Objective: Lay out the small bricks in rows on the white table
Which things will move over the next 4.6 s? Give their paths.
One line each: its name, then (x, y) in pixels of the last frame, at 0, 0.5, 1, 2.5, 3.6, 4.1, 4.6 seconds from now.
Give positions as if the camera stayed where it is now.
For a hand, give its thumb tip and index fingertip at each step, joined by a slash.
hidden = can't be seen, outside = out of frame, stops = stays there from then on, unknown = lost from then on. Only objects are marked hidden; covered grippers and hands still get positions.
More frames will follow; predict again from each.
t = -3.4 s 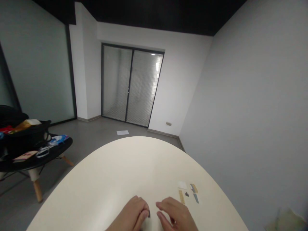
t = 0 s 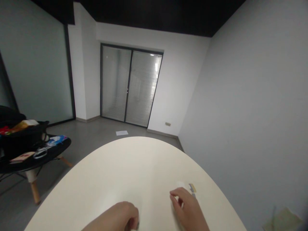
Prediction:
left hand: outside (131, 229)/(134, 229) (146, 223)/(140, 209) (143, 207)/(139, 207) (129, 228)/outside outside (145, 225)/(143, 211)
right hand: (175, 195)/(173, 196) (148, 221)/(146, 218) (143, 230)/(140, 216) (192, 204)/(185, 201) (190, 204)/(187, 207) (166, 205)/(163, 204) (144, 230)/(142, 221)

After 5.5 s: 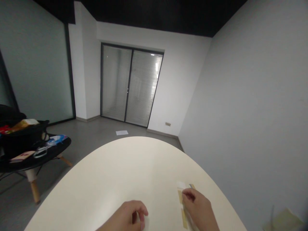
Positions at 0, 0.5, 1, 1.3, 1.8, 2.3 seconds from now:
small white brick: (174, 210) (188, 208) stops
flat gray brick: hidden hidden hidden (145, 227) (149, 221) (147, 216)
left hand: (139, 226)/(146, 219) outside outside (138, 226)/(145, 225) (150, 221)/(144, 222) (147, 217)/(146, 216)
right hand: (186, 195)/(182, 196) (204, 211)/(198, 212) (203, 209)/(198, 210) (200, 207)/(196, 209) (158, 215)/(158, 214) (152, 219)/(148, 224)

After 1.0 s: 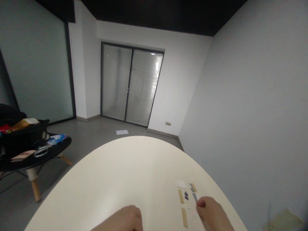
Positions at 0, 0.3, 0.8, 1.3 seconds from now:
flat gray brick: hidden (146, 226) (149, 220) (148, 216)
left hand: outside (138, 225)/(146, 224) (151, 221)/(144, 221) (148, 216)/(146, 215)
right hand: (203, 208)/(198, 210) (201, 207)/(197, 209) (158, 215)/(159, 213) (152, 218)/(149, 224)

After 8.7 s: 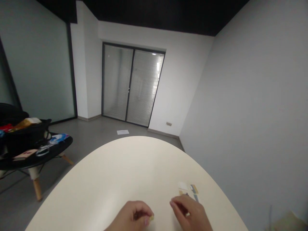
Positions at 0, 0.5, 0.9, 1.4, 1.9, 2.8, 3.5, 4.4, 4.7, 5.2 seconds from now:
small tan brick: (152, 218) (150, 219) hidden hidden hidden hidden (195, 222) stops
dark gray square brick: hidden hidden hidden hidden hidden hidden hidden (152, 220) (155, 220) (170, 214)
left hand: (151, 218)/(151, 219) (151, 219)/(148, 220) (152, 218)/(151, 224) (151, 223)/(149, 225) (150, 221)/(148, 224) (149, 225)/(149, 226) (146, 229)/(150, 226) (151, 220)/(148, 222) (150, 226)/(151, 224) (153, 228)/outside

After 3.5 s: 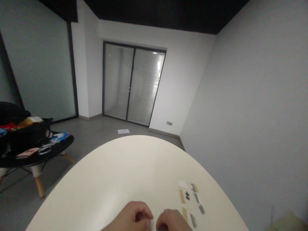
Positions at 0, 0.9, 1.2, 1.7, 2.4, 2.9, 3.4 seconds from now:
dark gray square brick: hidden (152, 218) (155, 218) (169, 213) (190, 217) (206, 221) hidden
left hand: (147, 227)/(150, 223) (151, 218)/(148, 220) (150, 224)/(151, 222) (153, 226)/(153, 229) outside outside outside
right hand: (162, 230)/outside (152, 225)/(151, 222) (156, 228)/(150, 221) (173, 218)/(166, 212) (213, 227)/(205, 220) (210, 226)/(205, 221) (189, 200)/(186, 194)

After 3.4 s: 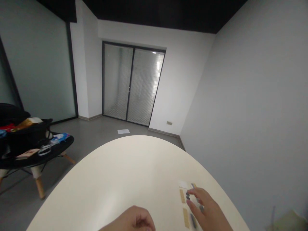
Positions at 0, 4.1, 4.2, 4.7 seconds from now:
right hand: (189, 200)/(187, 194) (148, 182)/(150, 173) (137, 182)/(139, 173) (122, 184)/(120, 174)

